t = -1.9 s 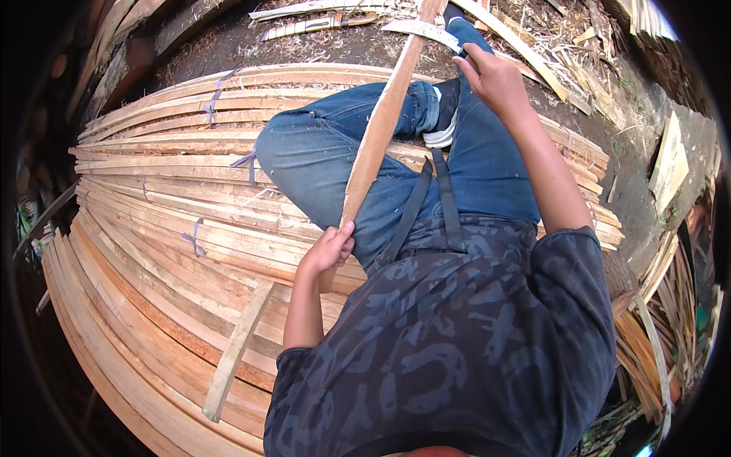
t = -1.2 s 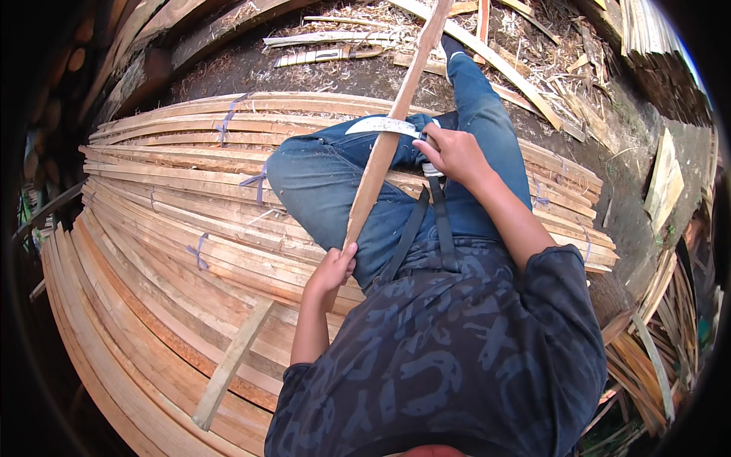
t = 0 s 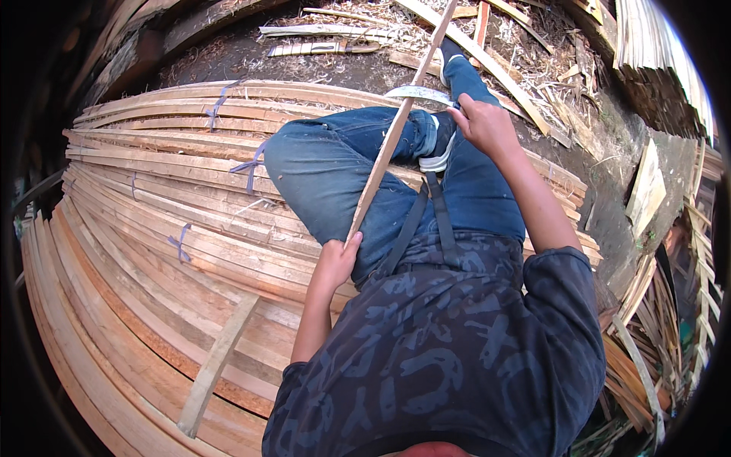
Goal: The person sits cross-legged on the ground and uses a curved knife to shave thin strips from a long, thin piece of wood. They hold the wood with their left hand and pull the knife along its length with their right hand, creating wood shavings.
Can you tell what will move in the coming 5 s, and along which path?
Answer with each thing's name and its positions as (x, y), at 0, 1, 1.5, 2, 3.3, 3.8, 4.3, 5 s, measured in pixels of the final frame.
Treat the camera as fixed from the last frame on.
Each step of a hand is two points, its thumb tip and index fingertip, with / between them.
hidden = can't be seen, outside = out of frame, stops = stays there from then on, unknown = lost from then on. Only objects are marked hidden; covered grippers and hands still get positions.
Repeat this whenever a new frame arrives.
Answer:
long thin wooden strip: (404, 111) (406, 104) (406, 108) (412, 102) (399, 86) (399, 57) (429, 35) (465, 49)
curved knife: (431, 95) (445, 64) (426, 94) (420, 112) (400, 105) (401, 119) (398, 134) (458, 93)
left hand: (358, 233)/(349, 255) (359, 232)/(350, 263) (361, 234)/(348, 259) (359, 236)/(346, 259) (362, 224)/(356, 251) (348, 232)/(341, 240) (328, 221)/(330, 234) (336, 216)/(332, 233)
right hand: (451, 109)/(469, 109) (459, 89)/(476, 96) (445, 108)/(467, 111) (442, 124)/(464, 123) (410, 126)/(426, 120) (417, 133)/(431, 130) (417, 145)/(437, 135) (463, 111)/(466, 126)

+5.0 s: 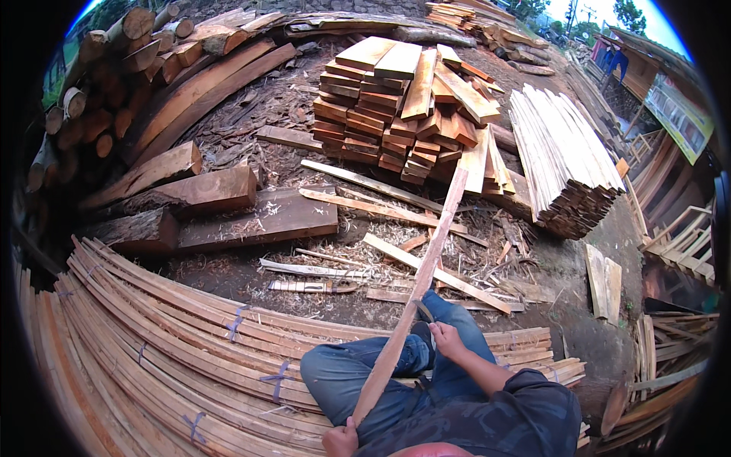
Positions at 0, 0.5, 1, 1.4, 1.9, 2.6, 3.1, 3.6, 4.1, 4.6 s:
long thin wooden strip: (423, 280) (425, 282) (403, 320) (399, 341) (390, 354) (385, 361) (387, 357) (383, 361) stops
curved knife: (425, 313) (429, 325) (430, 342) (444, 352) (428, 345) (417, 340) (439, 311) (425, 349) (431, 332) (446, 320)
right hand: (431, 324)/(435, 333) (437, 339)/(439, 352) (442, 356)/(447, 362) (452, 367)/(459, 371) (440, 356)/(454, 359) (429, 350)/(447, 348) (444, 321)/(460, 319) (440, 367)/(442, 354) (442, 341)/(442, 331) (451, 332)/(452, 322)

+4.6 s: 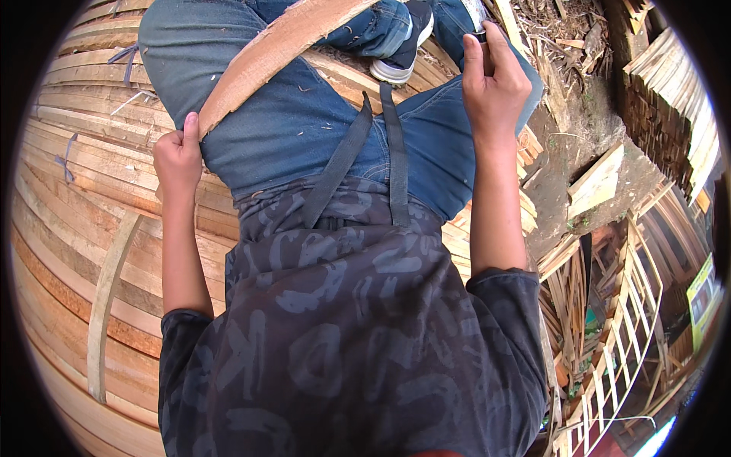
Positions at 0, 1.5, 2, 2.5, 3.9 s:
long thin wooden strip: (308, 23) (343, 19) (326, 20) (326, 22) (292, 33)
curved knife: (475, 14) (548, 14) (511, 18) (504, 13) (442, 25)
right hand: (467, 38)/(481, 25) (539, 51)/(553, 48) (512, 46)/(525, 39) (501, 44)/(513, 37) (454, 54)/(467, 42)

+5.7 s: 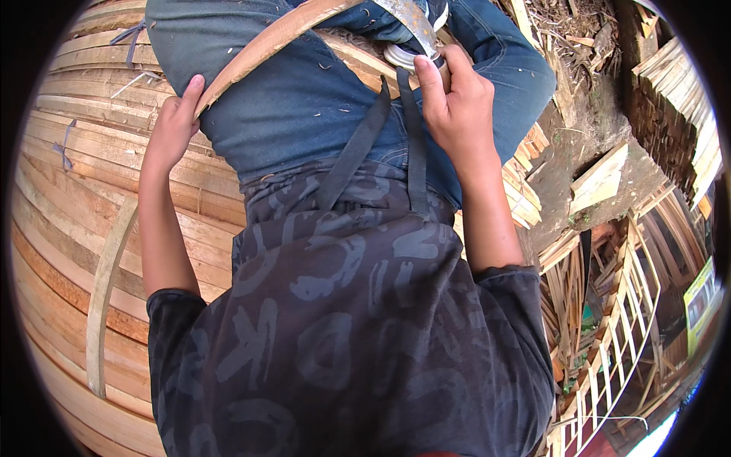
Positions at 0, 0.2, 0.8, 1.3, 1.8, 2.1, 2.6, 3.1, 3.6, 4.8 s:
long thin wooden strip: (303, 18) (299, 18) (289, 20) (284, 22) (277, 22) (272, 25) (262, 23) (266, 22) (285, 16) (262, 22)
curved knife: (416, 23) (422, 24) (484, 14) (578, 27) (418, 14) (450, 1) outside outside (526, 1) outside
left hand: (198, 77)/(189, 119) (200, 72)/(186, 121) (204, 76)/(183, 119) (206, 73)/(180, 120) (204, 68)/(183, 117) (205, 72)/(176, 121) (205, 65)/(179, 118) (230, 91)/(191, 120) (226, 92)/(185, 121) (230, 78)/(197, 115)
right hand: (414, 62)/(434, 67) (417, 55)/(440, 67) (477, 31)/(494, 46) (565, 54)/(562, 68) (408, 36)/(428, 45) (441, 11)/(462, 21) outside outside/(486, 9) (521, 9)/(532, 22) outside

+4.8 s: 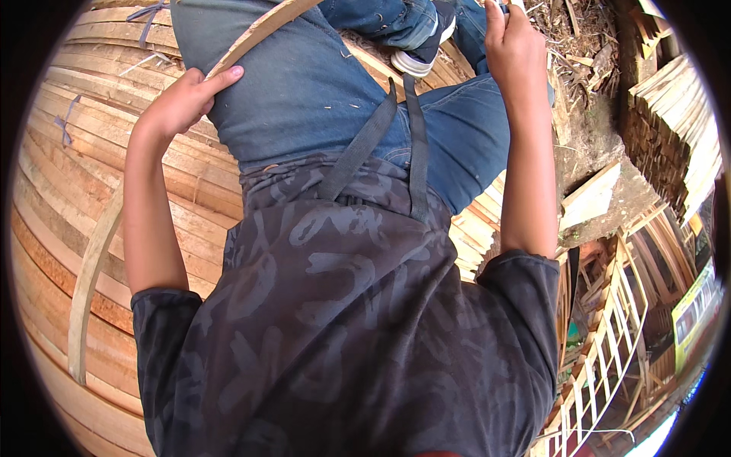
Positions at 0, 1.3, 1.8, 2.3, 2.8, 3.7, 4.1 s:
long thin wooden strip: (280, 16) (291, 17) (368, 1) outside (375, 11) outside (405, 6)
curved knife: (503, 5) (503, 8) (460, 35) (526, 58) (471, 36) (472, 0) (509, 30)
left hand: (243, 67)/(205, 101) (238, 75)/(195, 118) (248, 79)/(205, 116) (251, 98)/(203, 122) (234, 104)/(213, 124) (233, 118)/(214, 147) (242, 115)/(227, 135)
right hand: (494, 3)/(504, 14) (488, 5)/(502, 14) (432, 63)/(443, 68) (496, 77)/(500, 85) (457, 66)/(451, 65) (491, 38)/(497, 45) (504, 65)/(503, 69)

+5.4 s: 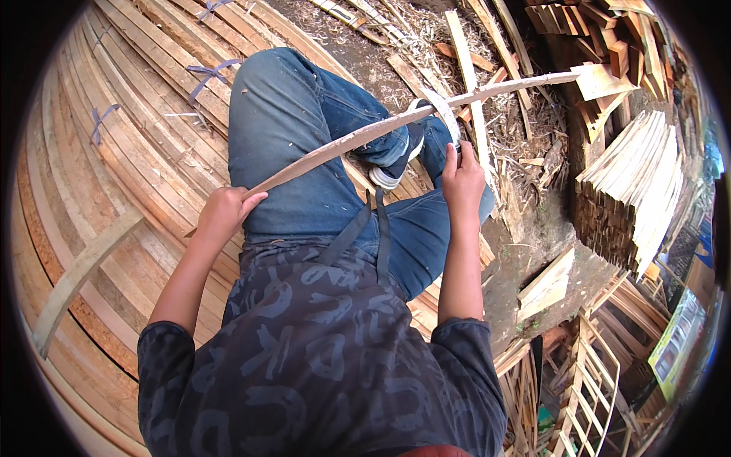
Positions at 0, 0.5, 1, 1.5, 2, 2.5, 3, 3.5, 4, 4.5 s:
curved knife: (448, 117) (383, 132) (429, 117) (391, 131) (430, 118) (431, 125) (410, 126) (427, 120) (451, 117) (489, 146)
right hand: (452, 146)/(455, 148) (396, 158)/(409, 168) (437, 144)/(448, 157) (404, 166)/(413, 160) (440, 148)/(448, 147) (434, 158)/(440, 160) (417, 158)/(428, 164) (431, 153)/(441, 163) (457, 150)/(464, 161) (485, 170)/(480, 178)

